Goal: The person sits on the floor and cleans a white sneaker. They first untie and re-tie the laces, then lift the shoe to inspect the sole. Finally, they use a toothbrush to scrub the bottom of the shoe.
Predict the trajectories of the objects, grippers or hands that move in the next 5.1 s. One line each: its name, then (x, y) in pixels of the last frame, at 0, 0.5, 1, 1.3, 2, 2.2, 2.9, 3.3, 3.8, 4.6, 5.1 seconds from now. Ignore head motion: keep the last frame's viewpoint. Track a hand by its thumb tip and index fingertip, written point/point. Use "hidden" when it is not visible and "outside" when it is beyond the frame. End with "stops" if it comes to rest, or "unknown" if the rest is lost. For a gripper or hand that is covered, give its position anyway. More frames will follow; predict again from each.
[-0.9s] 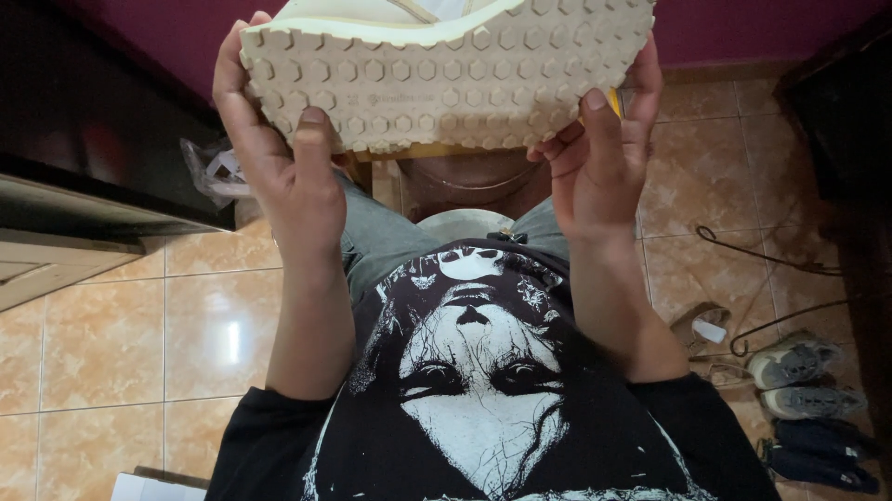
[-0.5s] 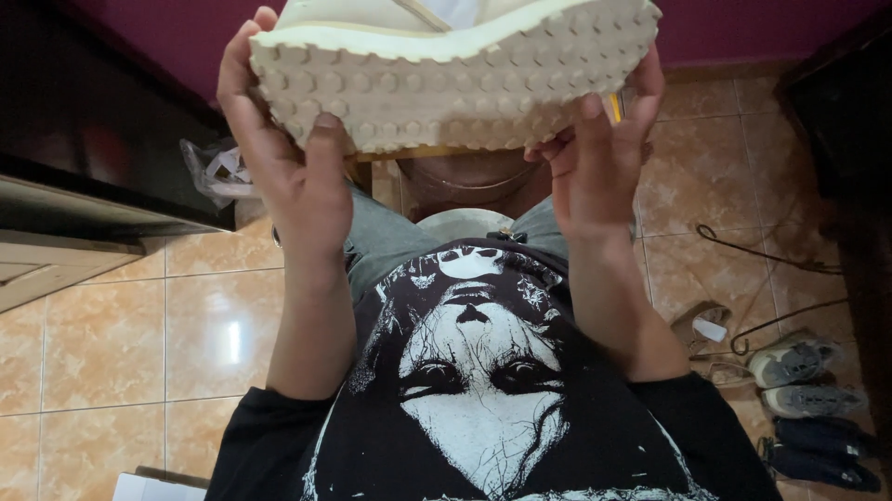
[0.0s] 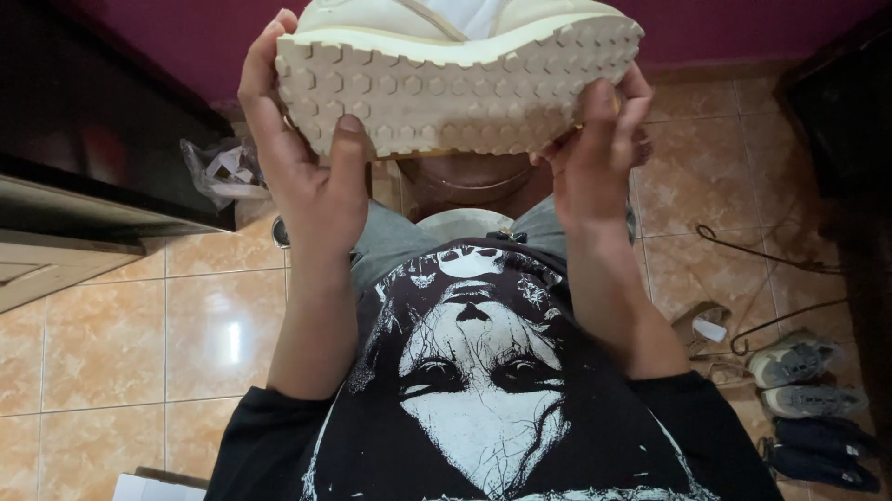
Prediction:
white sneaker with studded sole: (454, 78) (456, 75) (452, 72) (462, 72) (481, 76) (474, 73) (470, 78) (474, 72) (475, 69) (472, 72) (346, 75)
left hand: (346, 116)/(274, 33) (348, 113)/(273, 32) (339, 112)/(259, 27) (353, 114)/(277, 26) (376, 110)/(311, 30) (364, 106)/(296, 28) (353, 107)/(275, 32) (354, 108)/(277, 27) (400, 111)/(275, 24) (436, 137)/(270, 27) (284, 102)/(215, 81)
right hand: (600, 88)/(612, 66) (575, 88)/(609, 64) (561, 88)/(613, 63) (600, 88)/(615, 62) (606, 82)/(632, 65) (564, 98)/(634, 64) (630, 86)/(644, 56) (640, 86)/(640, 56) (640, 87)/(641, 56) (634, 86)/(639, 57) (610, 7)/(596, 45)

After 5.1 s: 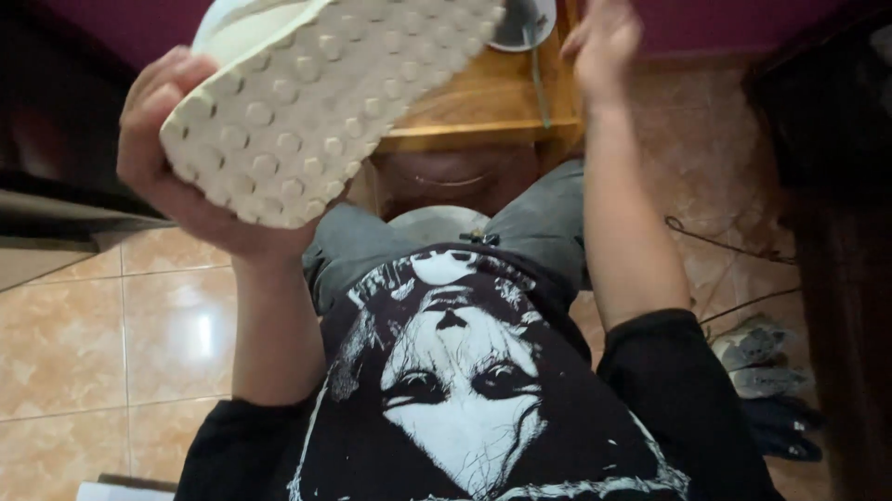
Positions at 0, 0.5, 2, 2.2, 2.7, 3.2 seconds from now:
white sneaker with studded sole: (323, 97) (323, 1) (183, 42) (157, 42) (123, 32) (139, 36)
teal toothbrush: (538, 78) (540, 67) (386, 165) (346, 175) (382, 175) (383, 173)
left hand: (254, 126)/(171, 108) (330, 78)/(137, 5) (161, 166)/(35, 163) (124, 185)/outside (93, 230)/outside (228, 156)/outside
right hand: (592, 11)/(578, 50) (535, 101)/(549, 90) (398, 213)/(390, 169) (365, 224)/(350, 182) (404, 219)/(380, 187) (411, 215)/(386, 184)

